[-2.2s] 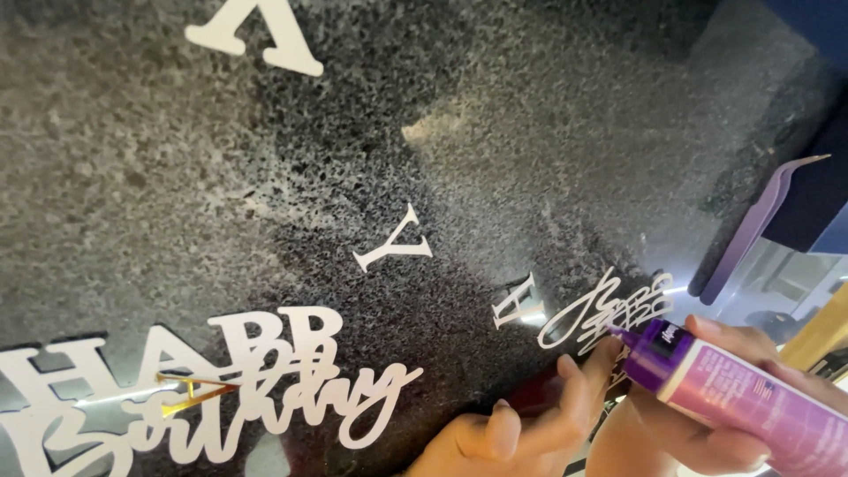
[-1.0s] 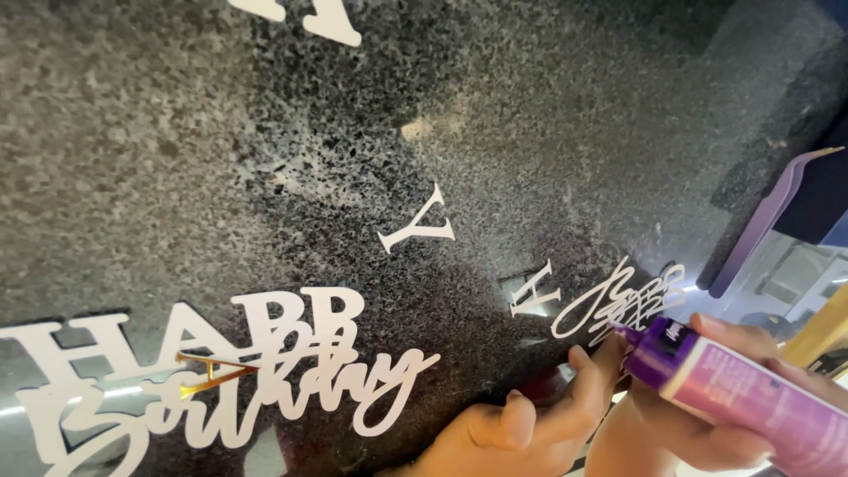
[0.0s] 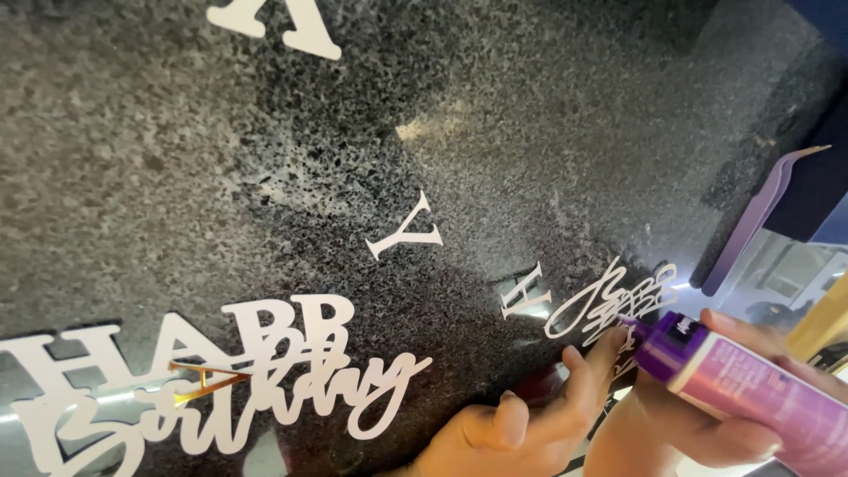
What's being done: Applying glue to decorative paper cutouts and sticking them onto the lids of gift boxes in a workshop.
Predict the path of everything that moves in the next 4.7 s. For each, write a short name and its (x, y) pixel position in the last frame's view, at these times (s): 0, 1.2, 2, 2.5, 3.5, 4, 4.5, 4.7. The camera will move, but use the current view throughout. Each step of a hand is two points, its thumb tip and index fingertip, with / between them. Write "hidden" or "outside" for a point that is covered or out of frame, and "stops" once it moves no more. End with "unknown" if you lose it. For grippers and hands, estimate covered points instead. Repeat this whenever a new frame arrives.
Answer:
purple and pink glue bottle: (745, 386) (784, 359) (781, 389) (752, 397) (707, 410) (721, 407) (741, 396) (736, 398)
left hand: (553, 400)/(598, 348) (546, 395)/(606, 336) (572, 404)/(612, 352) (563, 392)/(605, 353) (535, 393)/(575, 367) (544, 395)/(583, 350) stops
right hand: (728, 383)/(743, 429) (837, 427)/outside (835, 456)/(831, 374) unknown

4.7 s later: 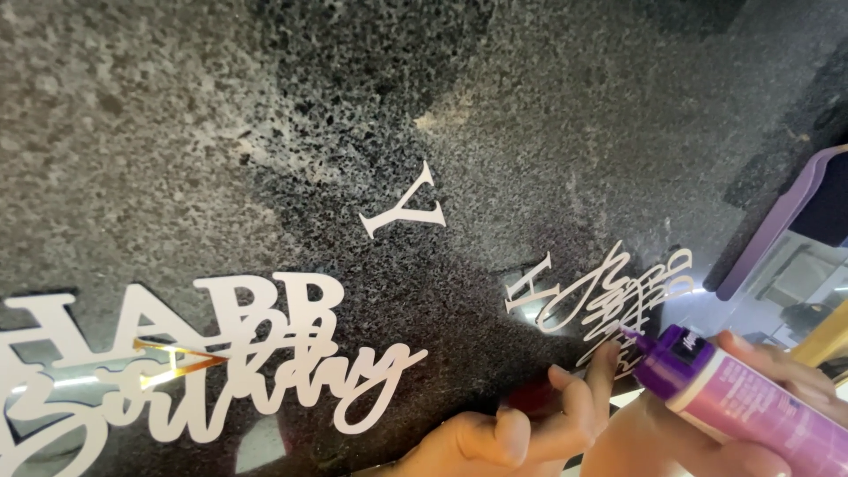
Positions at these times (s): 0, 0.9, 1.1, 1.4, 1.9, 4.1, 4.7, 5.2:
purple and pink glue bottle: (746, 403) (754, 402) (741, 401) (755, 403) (768, 383) (776, 397) (781, 374) (806, 359)
left hand: (553, 386)/(598, 345) (547, 392)/(598, 348) (549, 389)/(599, 349) (546, 392)/(598, 350) (544, 393)/(593, 349) (536, 391)/(591, 349) (543, 389)/(595, 345) (548, 390)/(600, 343)
right hand: (683, 390)/(716, 350) (735, 377)/(778, 384) (778, 446)/(728, 356) (793, 448)/(741, 362) (815, 456)/(765, 353) (685, 365)/(821, 438) (828, 438)/(796, 367) outside

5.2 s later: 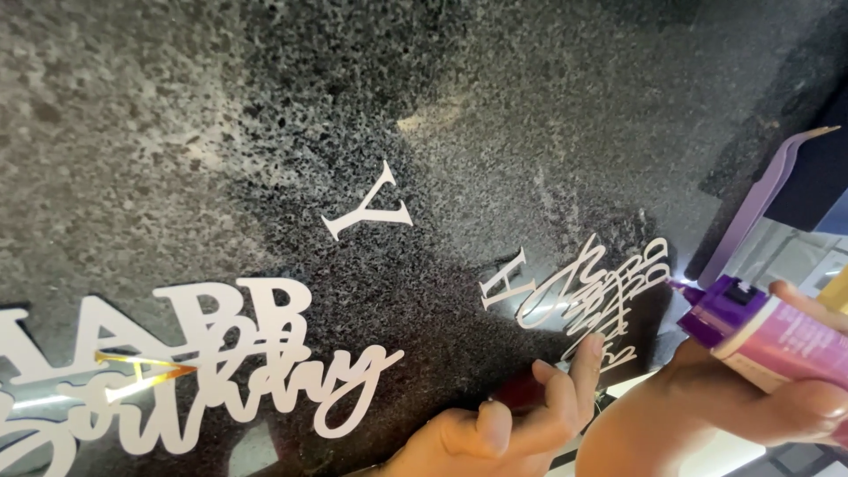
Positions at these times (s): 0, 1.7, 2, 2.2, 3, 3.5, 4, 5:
purple and pink glue bottle: (782, 347) (753, 419) (715, 410) (718, 405) (736, 405) (721, 412) (716, 414) (739, 400)
thin white script Birthday paper cutout: (599, 302) (631, 298) (621, 288) stops
left hand: (530, 389)/(581, 339) (524, 395)/(587, 351) (528, 385)/(559, 359) (525, 388)/(565, 347) (501, 389)/(564, 343) (505, 394)/(554, 344) stops
right hand: (829, 405)/outside (749, 360)/(790, 449) (693, 355)/(677, 381) (737, 381)/(685, 346) (759, 446)/(783, 394) (703, 356)/(719, 467) (754, 463)/(696, 375) (763, 457)/(757, 378)

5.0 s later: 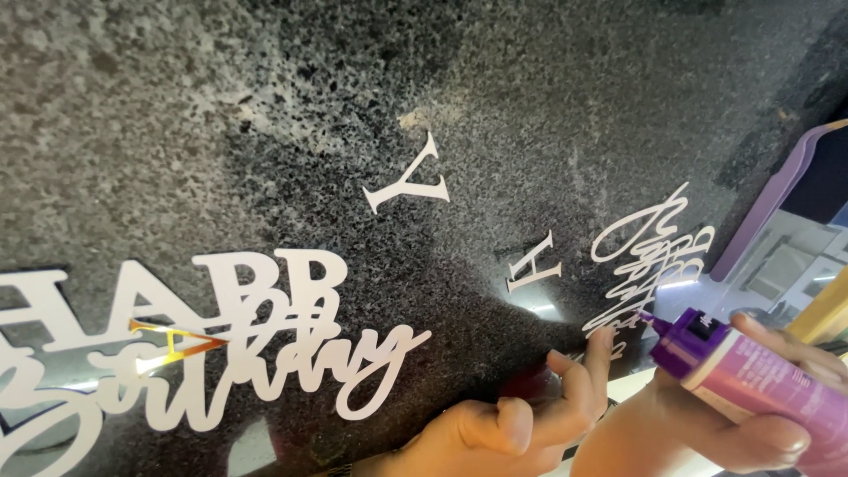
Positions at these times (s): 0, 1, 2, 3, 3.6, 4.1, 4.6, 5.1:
purple and pink glue bottle: (761, 384) (766, 386) (750, 394) (760, 384) (760, 389) (794, 448) (771, 427) (748, 407)
left hand: (525, 382)/(576, 331) (518, 389)/(575, 344) (527, 372)/(583, 335) (533, 374)/(578, 333) (540, 380)/(574, 335) (554, 387)/(595, 335) (618, 415)/(625, 354) (579, 409)/(610, 355)
right hand: (787, 439)/(778, 363) (760, 353)/(785, 428) (788, 446)/(740, 358) (789, 439)/(773, 371) (797, 449)/(757, 363) (787, 401)/(794, 393) unknown

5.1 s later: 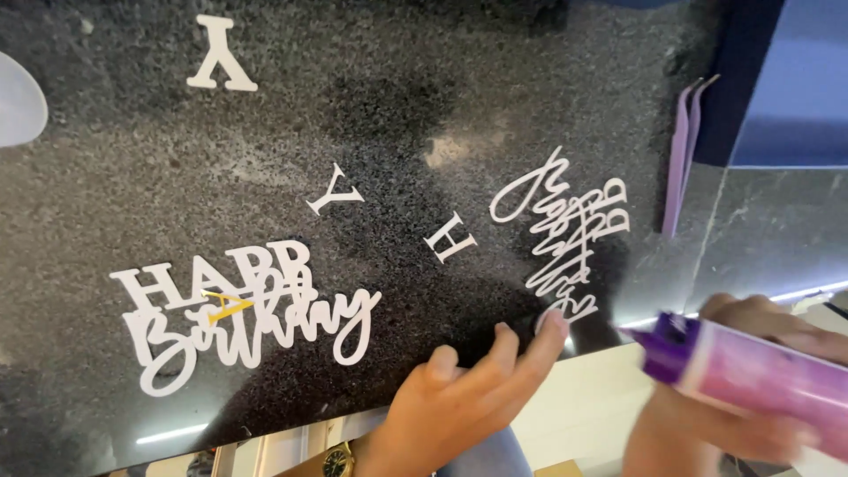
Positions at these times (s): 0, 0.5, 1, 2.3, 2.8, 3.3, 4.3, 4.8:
purple and pink glue bottle: (755, 376) (677, 352) (690, 353) (680, 357) (709, 356) (698, 352) (689, 351) (714, 345)
thin white script Birthday paper cutout: (563, 241) (563, 241) (563, 241) (563, 241) (563, 241) (563, 230) (554, 226) (564, 213)
left hand: (519, 366)/(551, 324) (500, 362)/(539, 313) (482, 364)/(531, 309) (484, 360)/(529, 309) (472, 359)/(527, 303) (483, 345)/(524, 310) (484, 348)/(521, 314) (488, 347)/(543, 302)
right hand: (781, 432)/(742, 365) (677, 395)/(719, 326) (706, 400)/(705, 339) (694, 404)/(702, 334) (738, 403)/(729, 338) (709, 391)/(708, 341) (703, 386)/(717, 338) (750, 359)/(716, 354)

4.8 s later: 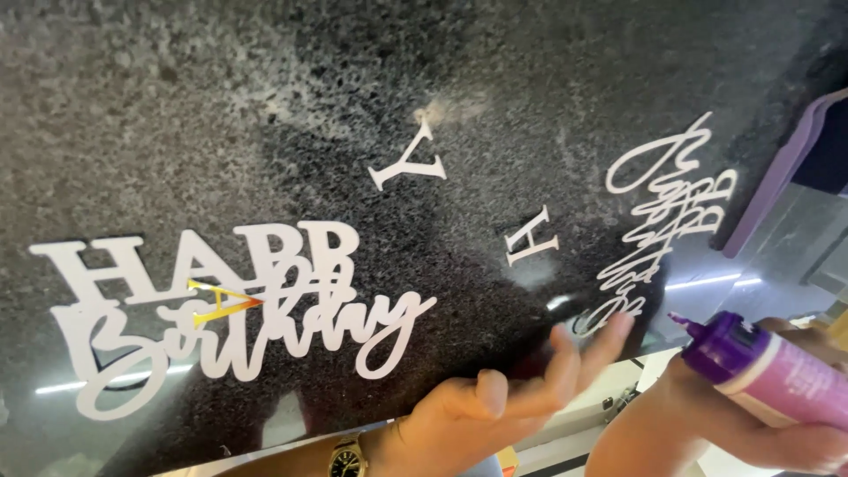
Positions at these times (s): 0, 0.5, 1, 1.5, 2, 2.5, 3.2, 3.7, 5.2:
purple and pink glue bottle: (784, 383) (742, 384) (731, 392) (724, 399) (719, 390) (726, 380) (756, 381) (752, 388) (755, 391)
left hand: (547, 367)/(615, 322) (545, 380)/(575, 339) (552, 373)/(573, 340) (540, 382)/(567, 341) (528, 386)/(561, 340) (526, 382)/(565, 337) (531, 386)/(561, 341) (537, 384)/(567, 338) (541, 383)/(569, 339)
right hand: (829, 405)/(784, 392) (759, 417)/(775, 363) (747, 423)/(730, 373) (742, 434)/(719, 379) (741, 440)/(740, 395) (756, 418)/(742, 373) (788, 434)/(779, 387) (763, 411)/(772, 400) (762, 414)/(765, 402)

